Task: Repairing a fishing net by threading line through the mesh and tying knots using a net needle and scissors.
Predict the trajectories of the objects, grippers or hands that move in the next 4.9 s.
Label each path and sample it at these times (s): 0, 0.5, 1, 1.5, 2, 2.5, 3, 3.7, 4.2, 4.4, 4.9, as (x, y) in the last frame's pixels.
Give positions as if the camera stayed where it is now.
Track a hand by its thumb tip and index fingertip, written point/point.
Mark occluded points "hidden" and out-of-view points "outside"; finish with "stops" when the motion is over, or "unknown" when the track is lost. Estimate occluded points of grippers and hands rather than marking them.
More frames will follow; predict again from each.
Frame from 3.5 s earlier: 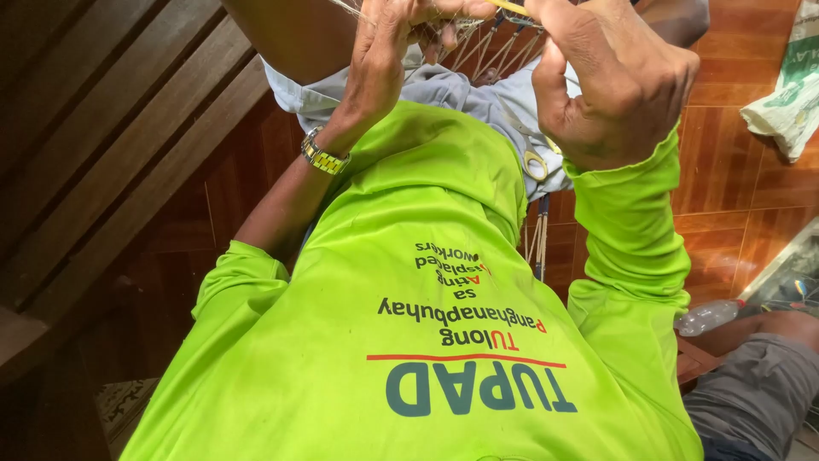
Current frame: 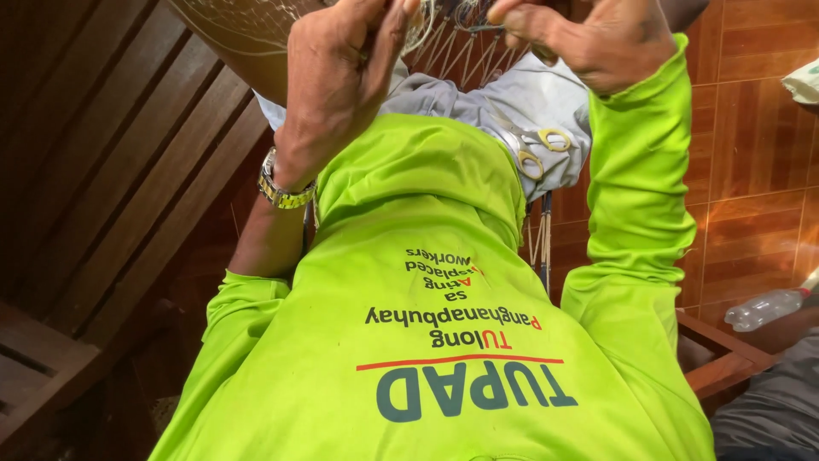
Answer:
yellow net needle: hidden hidden (383, 67) (370, 29) (332, 29) (296, 30) (260, 30) (403, 62) (373, 56) stops
fishing net: (429, 18) (412, 24) (282, 35) stops
left hand: (406, 7)/(386, 37) (387, 39)/(401, 20) (400, 95)/(401, 76) (396, 24)/(420, 58) (333, 21)/(323, 69) (316, 21)/(316, 66) (294, 23)/(312, 57) (455, 62)/(474, 49) (436, 56)/(446, 67) (435, 56)/(445, 66) (432, 57)/(440, 69)
right hand: (506, 17)/(502, 19) (539, 27)/(521, 26) (447, 72)/(433, 55) (472, 76)/(440, 75) (511, 64)/(478, 78) (515, 67)/(479, 81) (502, 62)/(500, 60) (468, 74)/(471, 78) (477, 67)/(484, 73) (480, 68)/(486, 73) (486, 67)/(490, 74)

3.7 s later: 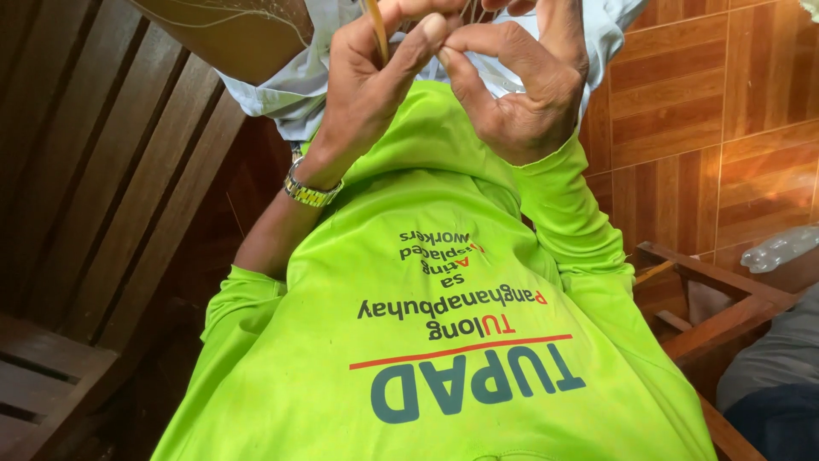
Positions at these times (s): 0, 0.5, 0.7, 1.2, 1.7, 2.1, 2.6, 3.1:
yellow net needle: (377, 28) (344, 25) (349, 27) (347, 28) (346, 31) (290, 89) (209, 14) (231, 30)
left hand: (435, 21)/(455, 4) (413, 17)/(426, 28) (412, 18)/(425, 28) (409, 18)/(420, 31) (404, 17)/(416, 31) (319, 36)/(351, 69) outside/(285, 19) (327, 9)/outside
right hand: (449, 34)/(453, 38) (460, 25)/(468, 31) (463, 25)/(470, 30) (469, 23)/(474, 32) (475, 25)/(478, 33) (484, 31)/(485, 30) (438, 28)/(439, 28) (404, 10)/(402, 13)

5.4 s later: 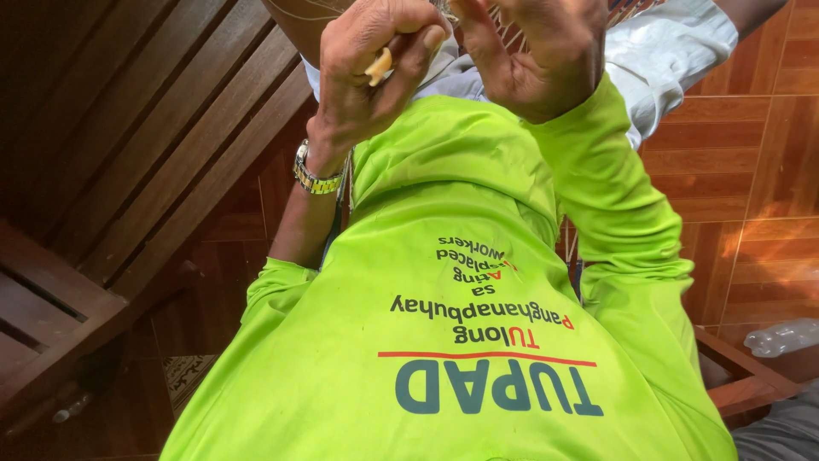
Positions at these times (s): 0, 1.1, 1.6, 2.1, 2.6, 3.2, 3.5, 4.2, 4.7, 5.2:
yellow net needle: (380, 64) (367, 70) (356, 68) (389, 94) (346, 17) (411, 49) (403, 54) (395, 69) (391, 82) (366, 98)
fishing net: (450, 13) (457, 8) (443, 9) (416, 2) (438, 2) (454, 29) (457, 23) (439, 15) (446, 16) (438, 13)
left hand: (438, 31)/(439, 31) (427, 30)/(436, 35) (419, 27)/(433, 33) (440, 42)/(444, 39) (413, 9)/(434, 28) (450, 37)/(457, 38) (448, 34)/(446, 40) (442, 38)/(438, 42) (447, 40)/(433, 20) (417, 26)/(423, 24)

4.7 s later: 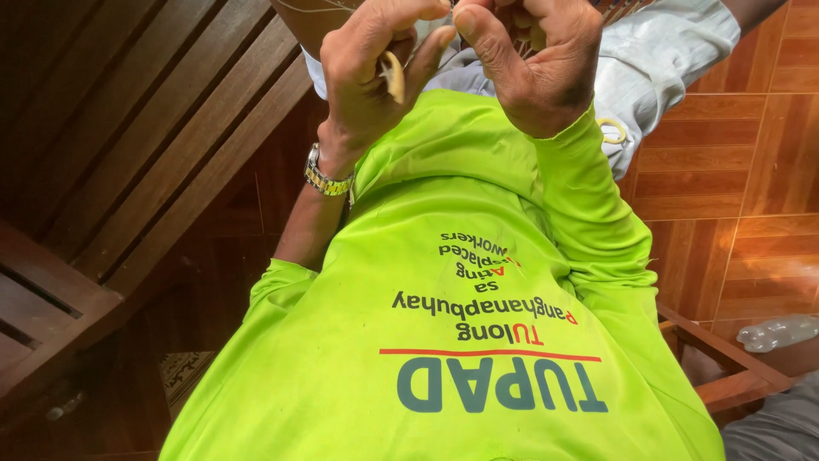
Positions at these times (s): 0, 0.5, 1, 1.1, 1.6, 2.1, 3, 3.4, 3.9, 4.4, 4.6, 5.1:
yellow net needle: (394, 76) (370, 91) (379, 98) (354, 72) (379, 50) (364, 44) (386, 105) (360, 77) (389, 70) (360, 56) (345, 50) (368, 75)
fishing net: (450, 8) (442, 4) outside outside (450, 12) (463, 10) (409, 2) (427, 2) (439, 18) (448, 13) stops
left hand: (452, 32)/(438, 12) (422, 17)/(427, 15) (433, 24)/(434, 16) (423, 16)/(434, 15) (442, 17)/(449, 23) (436, 23)/(446, 38) (427, 32)/(427, 21) (411, 15)/(424, 13) (435, 31)/(437, 34) (429, 32)/(441, 43) (414, 25)/(432, 40) (429, 36)/(440, 42)
right hand: (461, 8)/(467, 18) outside/(480, 42) outside/(453, 27) outside/(438, 9) (454, 16)/(449, 1) (490, 6)/(488, 29) (439, 0)/(430, 14) outside/(459, 41) (452, 14)/outside (472, 23)/(466, 26) (487, 17)/(487, 21) (470, 31)/(468, 17)

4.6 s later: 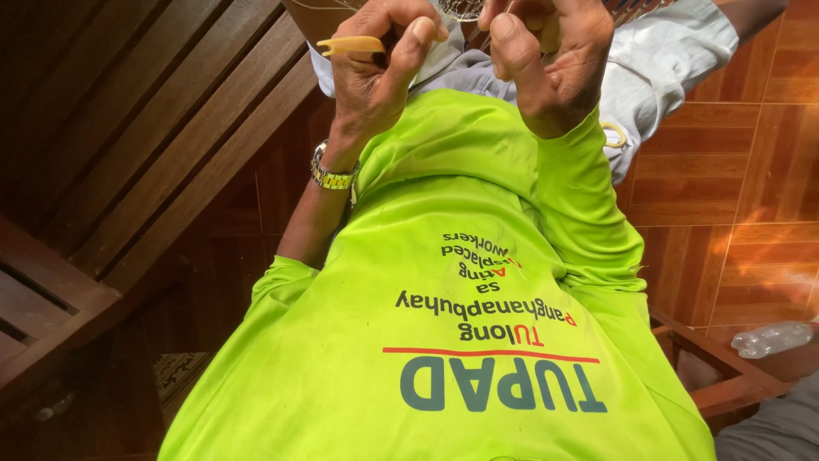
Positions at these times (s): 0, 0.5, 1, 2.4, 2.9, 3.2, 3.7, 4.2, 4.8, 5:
yellow net needle: (354, 45) (377, 69) (394, 76) (377, 47) (402, 79) (416, 88) (485, 31) (529, 39) (500, 36) (527, 18)
fishing net: (461, 9) (453, 11) (454, 11) (457, 4) outside outside outside stops
left hand: (424, 21)/(440, 37) (438, 32)/(449, 38) (445, 31)/(450, 39) (439, 53)/(452, 27) (443, 78)/(461, 76) (447, 87)/(452, 96) (476, 57)/(485, 28) (468, 103)/(477, 82) (427, 34)/(427, 44) (457, 88)/(451, 84)
right hand: (496, 14)/(495, 19) (478, 28)/(477, 15) (464, 22)/(465, 21) outside/(480, 27) unknown

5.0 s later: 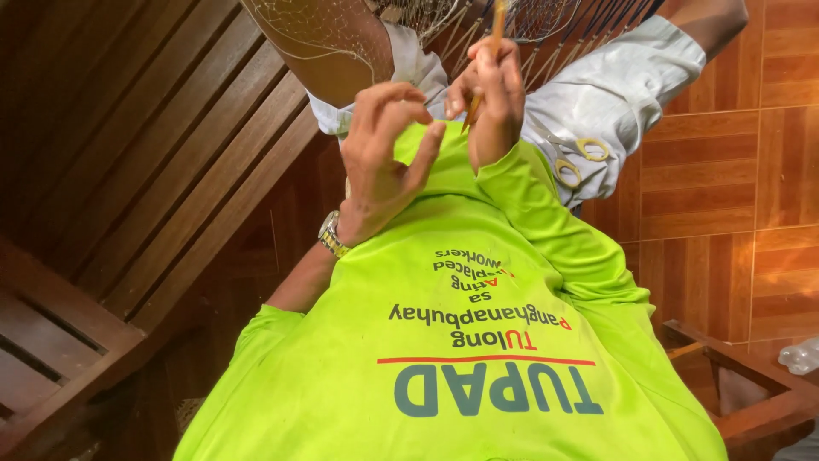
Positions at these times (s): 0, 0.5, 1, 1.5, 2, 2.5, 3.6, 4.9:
yellow net needle: (489, 54) outside (550, 21) (533, 32) (520, 33) (538, 33) (521, 41) (595, 201)
fishing net: (422, 15) (422, 15) (460, 0) (448, 14) (422, 30) (428, 23) (429, 27) (408, 48)
left hand: (431, 117)/(426, 114) (435, 91)/(449, 86) (401, 23)/outside (356, 13)/(384, 34) (367, 18)/(369, 21) (363, 10)/(367, 19) (364, 10)/(377, 33) (369, 33)/(385, 28)
right hand: (480, 52)/(472, 57) outside (511, 27)/(502, 33) (503, 41)/(495, 49) (495, 40)/(474, 27) (495, 35)/(481, 36) (483, 44)/(469, 48) (559, 181)/(533, 188)

